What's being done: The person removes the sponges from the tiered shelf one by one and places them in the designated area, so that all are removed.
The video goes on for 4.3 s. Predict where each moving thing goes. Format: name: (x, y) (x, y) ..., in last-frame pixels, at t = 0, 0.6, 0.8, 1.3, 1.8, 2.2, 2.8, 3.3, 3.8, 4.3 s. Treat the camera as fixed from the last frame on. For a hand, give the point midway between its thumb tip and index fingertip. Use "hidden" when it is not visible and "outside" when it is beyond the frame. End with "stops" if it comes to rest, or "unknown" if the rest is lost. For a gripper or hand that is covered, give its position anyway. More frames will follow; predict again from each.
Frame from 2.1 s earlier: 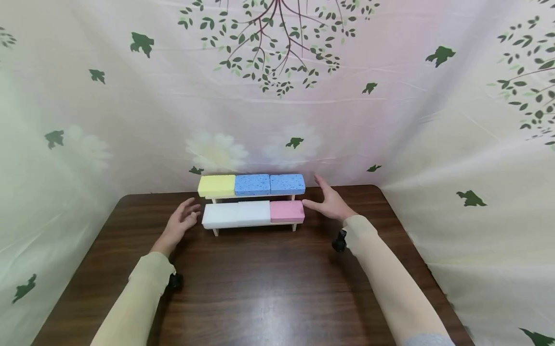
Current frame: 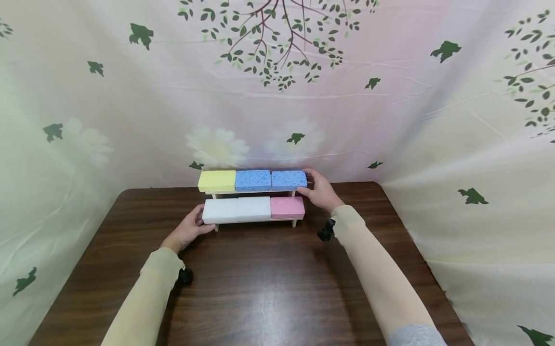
blue sponge: (290, 179) (297, 179) (300, 178) (310, 178) (319, 182) (323, 187) (324, 197) (322, 206) (322, 210) (321, 211)
right hand: (304, 180) (313, 180) (316, 178) (326, 179) (336, 183) (339, 188) (341, 198) (339, 206) (338, 210) (338, 212)

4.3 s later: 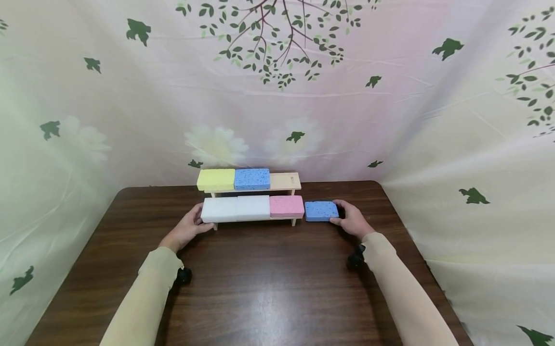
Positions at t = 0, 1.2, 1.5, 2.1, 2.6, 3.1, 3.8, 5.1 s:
right hand: (338, 211) (335, 210) (334, 208) (323, 197) (308, 187) (292, 183) (276, 180) (268, 177)

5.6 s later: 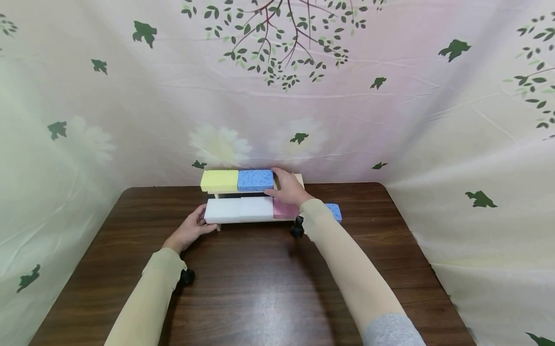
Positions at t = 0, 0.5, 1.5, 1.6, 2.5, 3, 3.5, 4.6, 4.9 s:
blue sponge: (256, 180) (257, 179) (264, 178) (266, 178) (276, 177) (282, 177) (292, 178) (312, 183) (316, 184)
right hand: (271, 179) (273, 178) (280, 177) (282, 177) (291, 178) (298, 178) (308, 180) (328, 184) (333, 186)

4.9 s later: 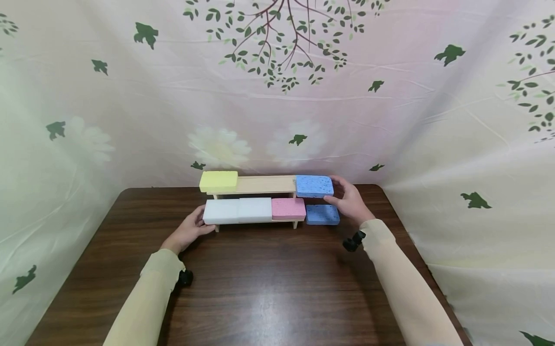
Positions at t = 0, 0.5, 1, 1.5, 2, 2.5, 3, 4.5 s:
blue sponge: (314, 185) (324, 187) (335, 191) (344, 196) (352, 201) (357, 207) (358, 210) (357, 214)
right hand: (331, 187) (341, 190) (352, 194) (361, 198) (370, 203) (375, 208) (375, 211) (376, 215)

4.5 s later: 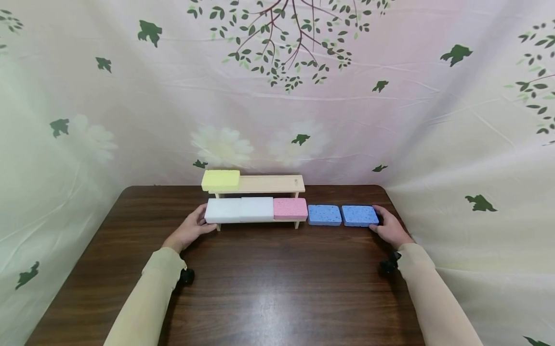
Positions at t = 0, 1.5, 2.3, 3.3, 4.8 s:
right hand: (379, 216) (359, 201) (325, 184) (289, 180) (252, 179)

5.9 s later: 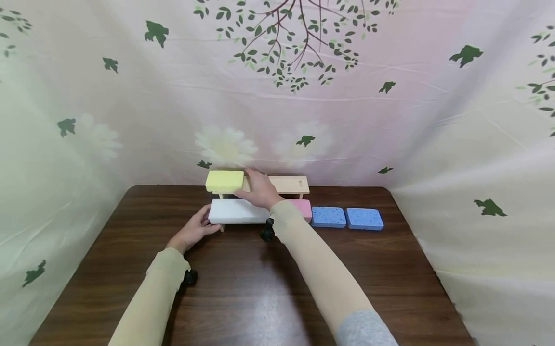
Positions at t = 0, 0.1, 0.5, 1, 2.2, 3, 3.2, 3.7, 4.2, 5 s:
yellow sponge: (225, 180) (225, 180) (225, 179) (225, 180) (234, 179) (247, 183) (252, 184) (264, 188) (277, 192) (302, 204)
right hand: (243, 179) (242, 179) (241, 179) (239, 180) (247, 180) (263, 183) (267, 185) (278, 190) (294, 195) (319, 207)

